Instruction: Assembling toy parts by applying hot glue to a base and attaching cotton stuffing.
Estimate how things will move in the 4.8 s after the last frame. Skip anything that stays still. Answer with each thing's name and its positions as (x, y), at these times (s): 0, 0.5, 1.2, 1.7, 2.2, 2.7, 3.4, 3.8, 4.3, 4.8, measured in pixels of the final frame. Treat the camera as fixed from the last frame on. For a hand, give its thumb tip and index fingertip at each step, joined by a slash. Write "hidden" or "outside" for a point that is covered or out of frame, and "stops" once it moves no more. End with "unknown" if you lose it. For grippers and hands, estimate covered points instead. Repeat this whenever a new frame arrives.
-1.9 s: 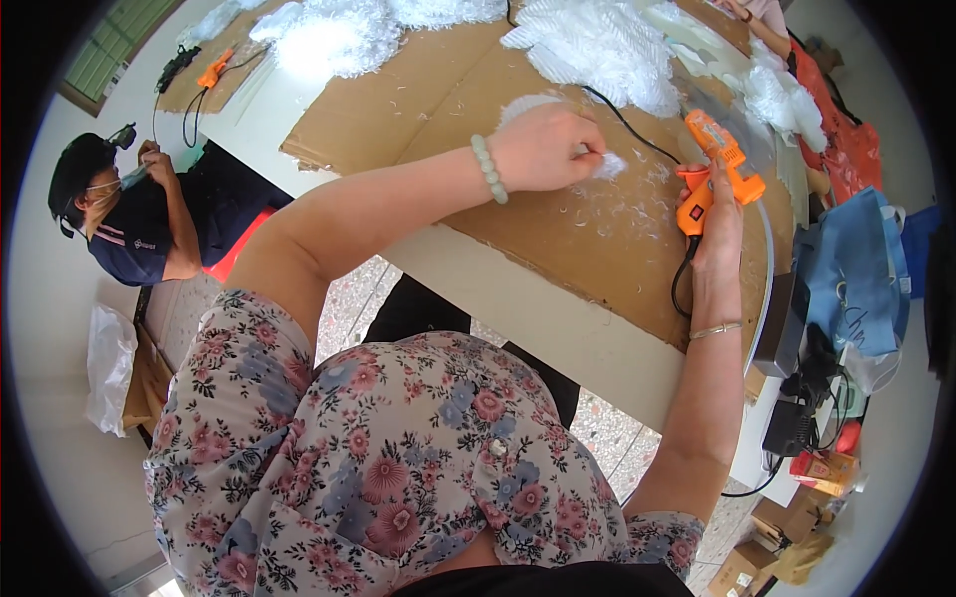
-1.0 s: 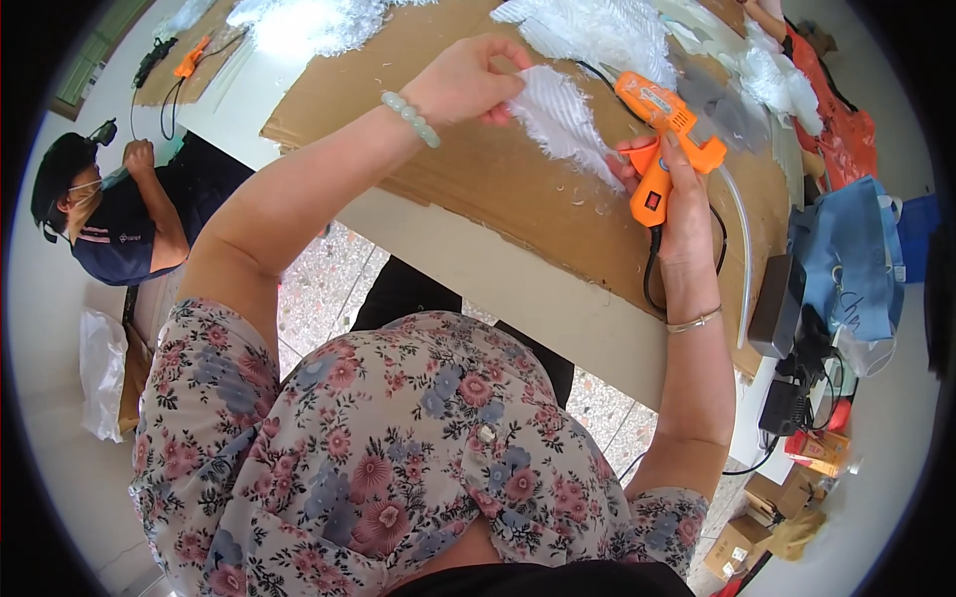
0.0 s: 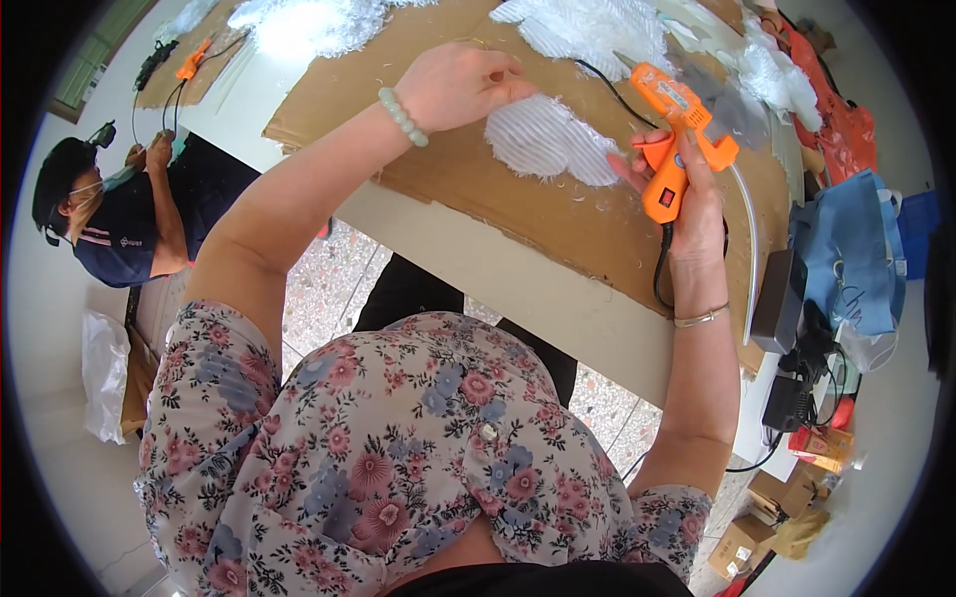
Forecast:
orange hot glue gun: (681, 131) (707, 141) (787, 208) (751, 212) (641, 123) (656, 130) (709, 111) (682, 108) (723, 119) (683, 110)
white ribbed wing-shaped fabric piece: (550, 142) (550, 141) (555, 136) (552, 145) (541, 137) (532, 131) (541, 133) (551, 145) (572, 131) (552, 131)
left hand: (527, 92)/(510, 85) (514, 101)/(531, 82) (579, 110)/(584, 105) (527, 156)/(564, 134) (506, 158)/(535, 123) (463, 105)/(473, 103) (586, 163)/(578, 160) (589, 118)/(585, 114) (623, 151)/(612, 140) (535, 85)/(548, 79)
right hand: (690, 131)/(654, 137) (714, 148)/(681, 149) (795, 215)/(768, 207) (762, 219)/(728, 214) (648, 120)/(619, 116) (656, 128)/(629, 116) (713, 111)/(678, 106) (688, 106)/(655, 110) (733, 121)/(701, 113) (695, 114)/(658, 118)

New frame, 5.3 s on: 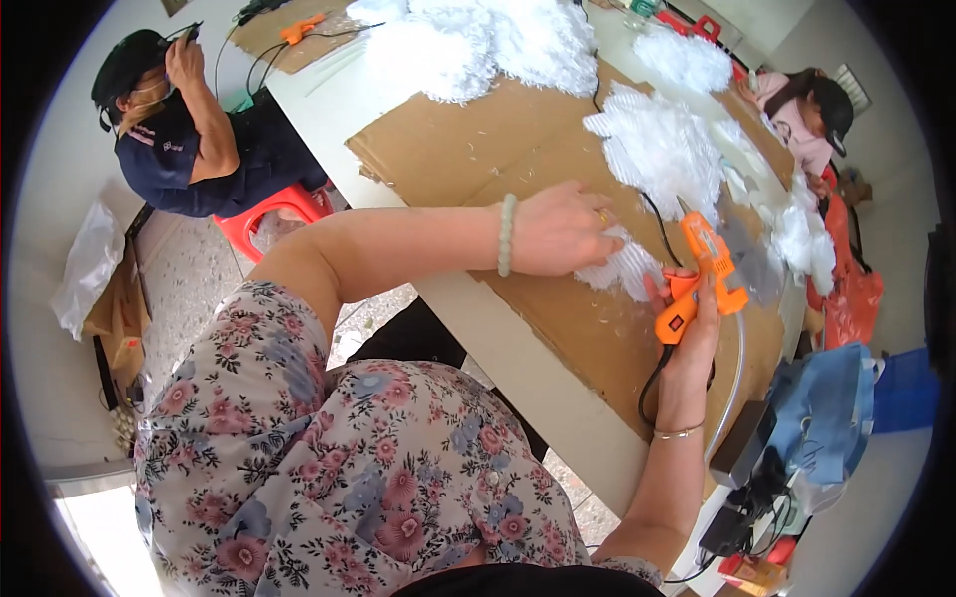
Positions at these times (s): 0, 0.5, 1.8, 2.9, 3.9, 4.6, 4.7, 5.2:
orange hot glue gun: (708, 275) (737, 272) (758, 358) (751, 364) (747, 366) stops
left hand: (591, 260)/(615, 242) (629, 307)/(655, 286) (705, 214)/(695, 207) (702, 258)/(708, 228) (626, 197)/(634, 172) (601, 159)/(621, 159) (603, 166)/(624, 168) (614, 217)/(626, 215)
right hand: (710, 273)/(682, 269) (747, 276)/(719, 270) (765, 355)/(741, 340) (757, 358)/(734, 349) (750, 363)/(732, 349) (754, 367)/(735, 358) (754, 365)/(733, 356) (749, 360)/(730, 348)

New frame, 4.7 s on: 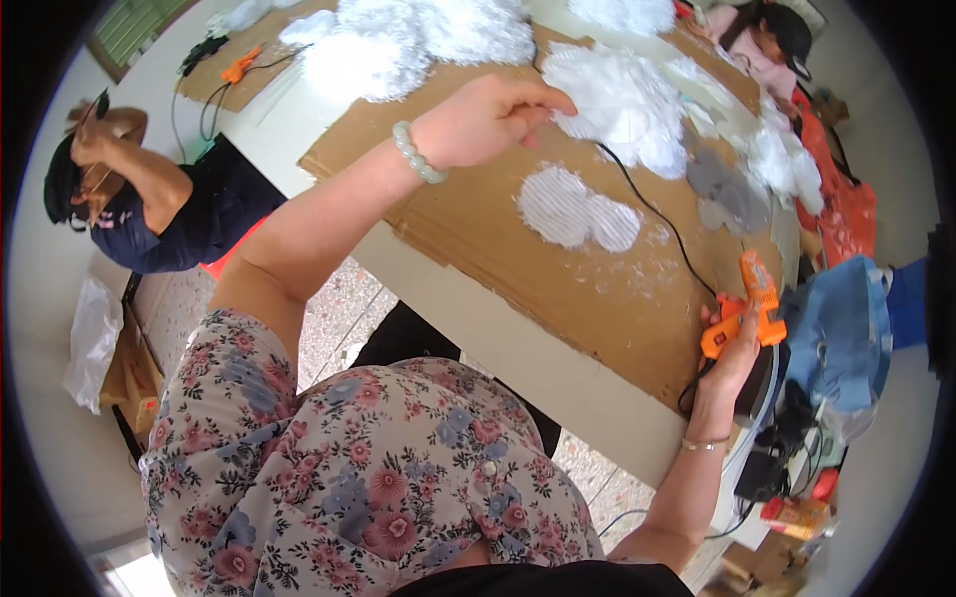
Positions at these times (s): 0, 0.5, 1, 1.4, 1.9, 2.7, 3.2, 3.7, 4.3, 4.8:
orange hot glue gun: (754, 304) (747, 303) (745, 299) (714, 250) (661, 212) (663, 214) (666, 215) (669, 217) (707, 230) (708, 259)
left hand: (544, 114)/(567, 111) (571, 168)/(585, 165) (565, 177)/(578, 167) (563, 183)/(575, 172) (551, 184)/(567, 166) (551, 179)/(575, 166) (555, 179)/(575, 167) (566, 196)/(582, 188) (572, 308)/(596, 276) (582, 301)/(601, 268)
right hand: (758, 302)/(734, 296) (752, 297)/(729, 288) (749, 296)/(725, 285) (719, 249)/(688, 245) (663, 207)/(637, 212) (664, 207)/(638, 216) (670, 212)/(641, 220) (672, 214)/(643, 220) (716, 240)/(681, 240) (704, 269)/(688, 251)

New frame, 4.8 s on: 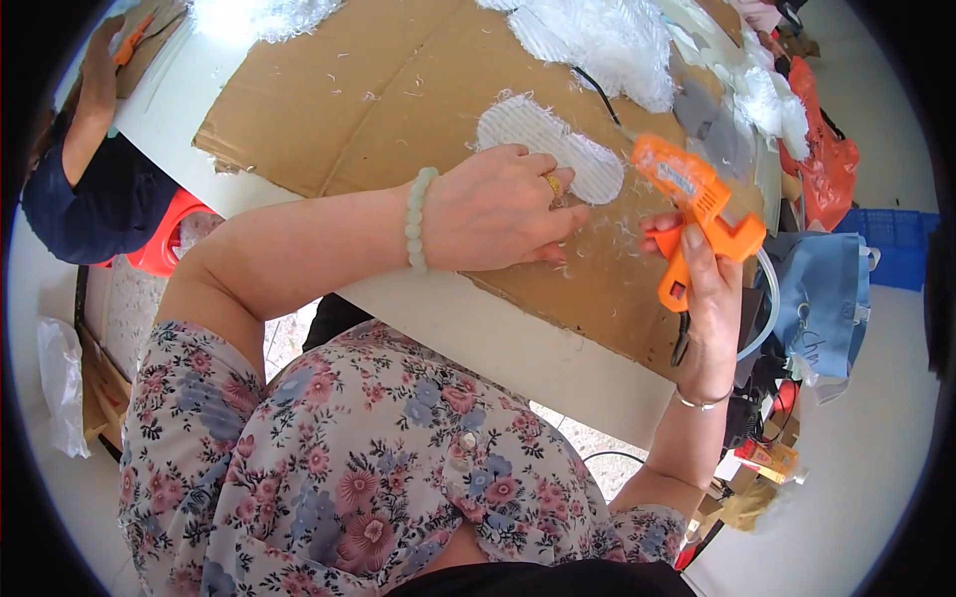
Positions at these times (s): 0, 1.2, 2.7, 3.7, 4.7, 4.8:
orange hot glue gun: (696, 209) (626, 135) (635, 143) (687, 231) (650, 179) (649, 174)
left hand: (548, 248)/(570, 212) (508, 129)/(483, 116) (541, 218)/(558, 188) (544, 236)/(571, 200) (542, 246)/(568, 210) (545, 245)/(569, 210)
right hand: (692, 222)/(672, 195) (626, 130)/(595, 133) (637, 138)/(603, 141) (667, 250)/(671, 237) (641, 210)/(654, 198) (642, 204)/(654, 189)

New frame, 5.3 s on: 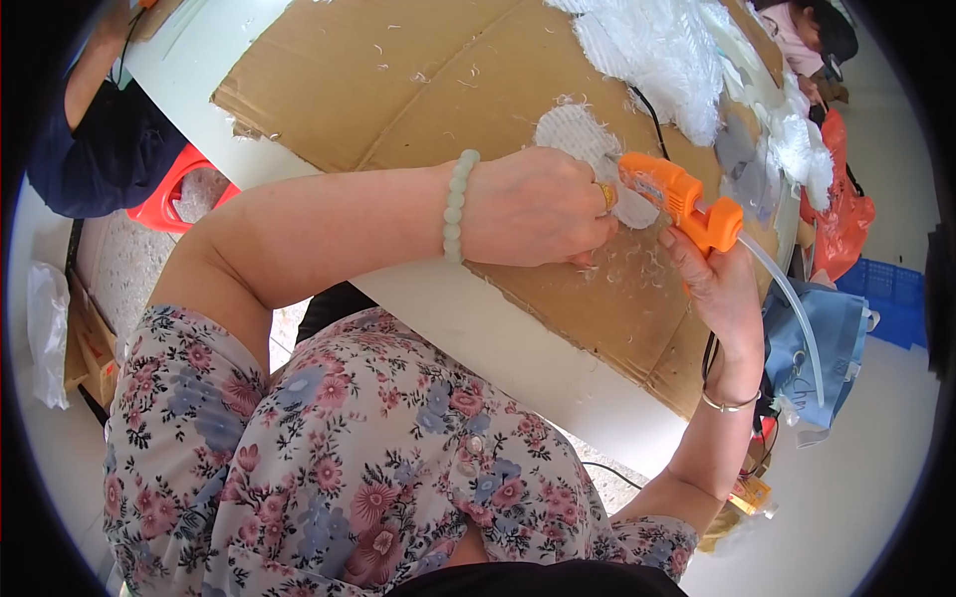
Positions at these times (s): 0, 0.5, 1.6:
orange hot glue gun: (681, 203) (677, 188) (679, 173)
right hand: (666, 235)/(674, 220) (663, 220)/(675, 206) (670, 208)/(676, 193)

